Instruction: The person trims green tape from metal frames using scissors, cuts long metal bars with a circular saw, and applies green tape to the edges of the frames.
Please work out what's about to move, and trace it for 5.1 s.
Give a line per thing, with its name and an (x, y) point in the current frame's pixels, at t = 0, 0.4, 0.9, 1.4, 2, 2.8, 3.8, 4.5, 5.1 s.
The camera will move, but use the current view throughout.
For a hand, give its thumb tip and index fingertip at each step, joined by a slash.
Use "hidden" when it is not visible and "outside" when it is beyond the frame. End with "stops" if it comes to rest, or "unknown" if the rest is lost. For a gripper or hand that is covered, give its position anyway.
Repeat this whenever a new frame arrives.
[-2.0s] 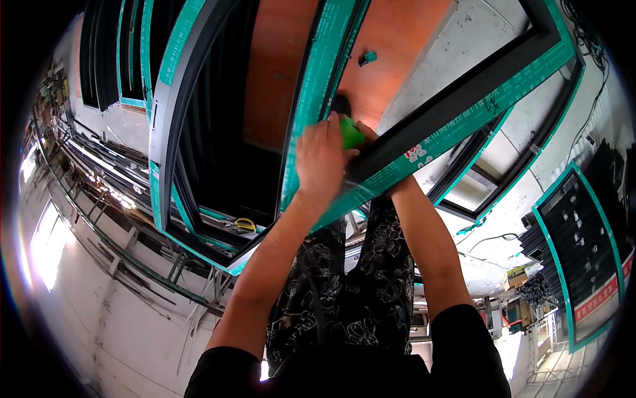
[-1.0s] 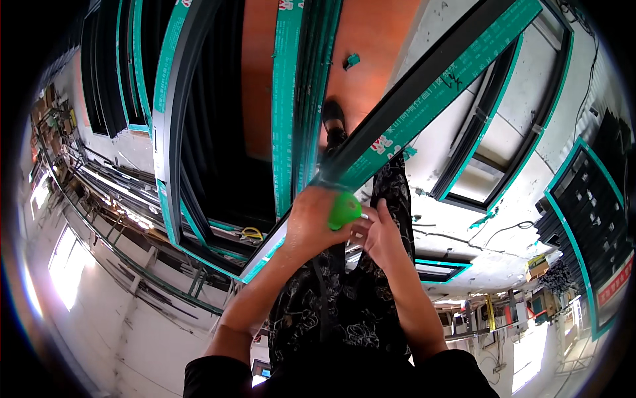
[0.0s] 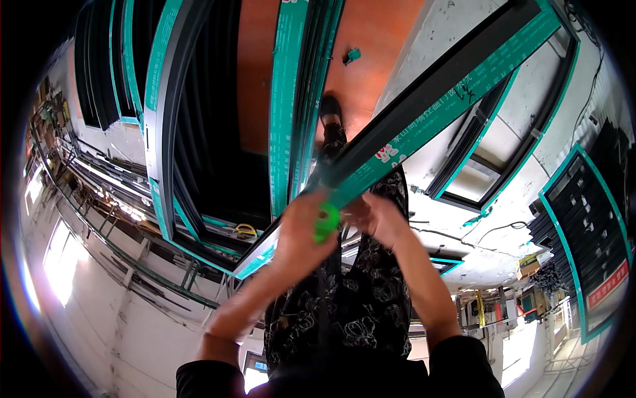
black metal window frame with green tape: (310, 127) (310, 127) (310, 127) (310, 127) (310, 127) (297, 115) (231, 139) stops
green roll of clear wrapping tape: (326, 222) (358, 229) (325, 145) (350, 219) (369, 234) (409, 272) (254, 245) (224, 197) (232, 102)
left hand: (330, 232)/(324, 186) (360, 241)/(360, 204) (322, 165)/(315, 133) (339, 240)/(339, 208) (360, 207)/(374, 211) (355, 192)/(360, 184) (238, 255)/(229, 242) (195, 232)/(182, 227) (154, 82)/(151, 82)
right hand: (364, 192)/(347, 199) (368, 231)/(352, 226) (339, 141)/(327, 143) (369, 204)/(357, 202) (365, 227)/(371, 218) (409, 266)/(405, 254) (259, 230)/(262, 225) (215, 177)/(226, 197) (232, 85)/(230, 96)

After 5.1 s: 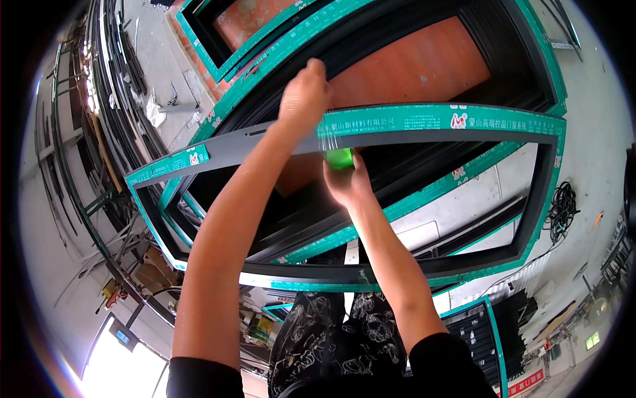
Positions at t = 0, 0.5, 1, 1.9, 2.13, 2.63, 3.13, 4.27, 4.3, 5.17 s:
black metal window frame with green tape: (343, 204) (343, 204) (340, 204) (353, 205) (353, 205) (353, 205) (353, 205) (356, 194) (356, 191) (355, 187)
green roll of clear wrapping tape: (339, 157) (342, 88) (306, 71) (345, 81) (318, 71) (356, 166) (320, 62) (330, 287) (340, 290) (370, 307)
left hand: (325, 82)/(321, 76) (357, 104)/(341, 80) (330, 67)/(312, 60) (346, 94)/(346, 66) (326, 96)/(317, 69) (324, 139)/(332, 120) (336, 82)/(328, 57) (341, 143)/(339, 96) (340, 144)/(340, 95) (241, 158)/(232, 127)
right hand: (354, 149)/(340, 150) (362, 100)/(352, 99) (333, 155)/(324, 131) (358, 82)/(342, 84) (362, 106)/(344, 107) (370, 150)/(349, 152) (376, 117)/(361, 115) (309, 308)/(308, 295) (325, 298)/(325, 285) (379, 290)/(383, 286)

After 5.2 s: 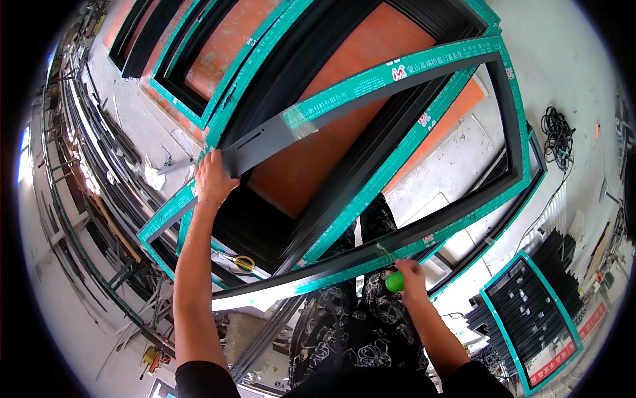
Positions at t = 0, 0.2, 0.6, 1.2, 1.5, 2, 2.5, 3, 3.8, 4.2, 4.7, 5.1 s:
black metal window frame with green tape: (346, 181) (339, 191) (333, 196) (364, 201) (404, 213) (541, 264) (535, 305) (535, 275) (505, 266) (492, 238) stops
green roll of clear wrapping tape: (396, 282) (363, 235) (309, 186) (386, 294) (434, 324) (523, 319) (516, 329) (515, 309) (488, 262) (466, 234) (454, 219) (462, 220)
left hand: (233, 179)/(219, 155) (224, 199)/(207, 175) (223, 235)/(200, 218) (268, 316)/(268, 315) (326, 350)/(307, 330) (493, 353)/(462, 350) (554, 312)/(555, 301) (554, 284)/(560, 263) (522, 240)/(528, 230) (496, 203)/(501, 194) (495, 201)/(499, 194) (489, 188)/(493, 186)
right hand: (397, 260)/(401, 258) (362, 207)/(361, 194) (307, 143)/(297, 154) (405, 260)/(368, 260) (454, 308)/(423, 280) (547, 307)/(537, 291) (526, 327)/(522, 312) (516, 316)/(515, 301) (489, 265)/(488, 260) (468, 242)/(464, 232) (461, 227)/(448, 219) (468, 223)/(462, 218)

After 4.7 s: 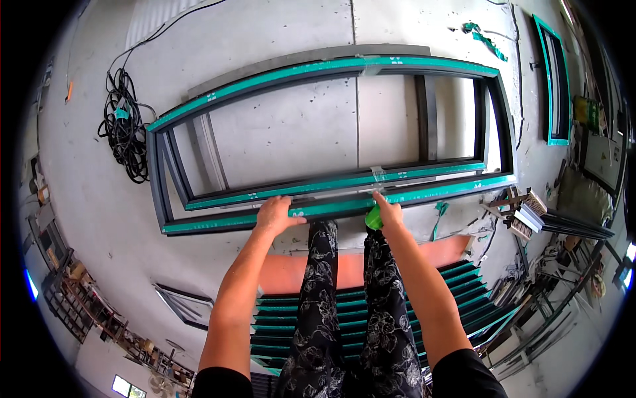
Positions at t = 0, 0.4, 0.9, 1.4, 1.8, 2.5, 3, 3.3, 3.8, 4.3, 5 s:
black metal window frame with green tape: (333, 137) (333, 121) (334, 126) (357, 126) (368, 127) (371, 361) stops
green roll of clear wrapping tape: (375, 218) (368, 211) hidden hidden hidden (382, 290) (428, 334) (437, 350) (458, 362) (403, 373) (381, 390)
left hand: (304, 221)/(286, 207) (296, 206)/(284, 193) (259, 216)/(251, 204) (287, 199)/(281, 185) (298, 202)/(288, 187) (300, 244)/(291, 242) (441, 287)/(436, 278) (481, 290)/(477, 279) (532, 279)/(531, 272) (496, 325)/(496, 319) (483, 322)/(492, 322)
right hand: (373, 192)/(378, 205) (360, 188)/(361, 194) (399, 185)/(401, 171) (394, 177)/(393, 174) (399, 187)/(400, 183) (384, 290)/(376, 287) (441, 322)/(436, 320) (448, 341)/(446, 337) (458, 360)/(459, 356) (409, 369)/(403, 369) (380, 389)/(372, 395)

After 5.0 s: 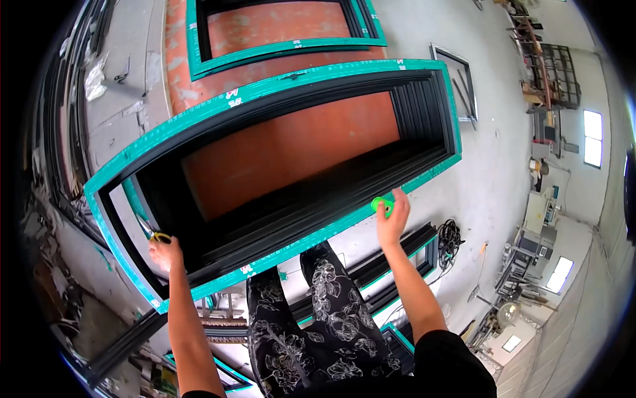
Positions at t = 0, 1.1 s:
yellow-handled scissors: (154, 234) (324, 133)
left hand: (173, 239)/(150, 240) (289, 84)/(287, 78)
right hand: (382, 203)/(394, 191) (320, 139)/(317, 125)

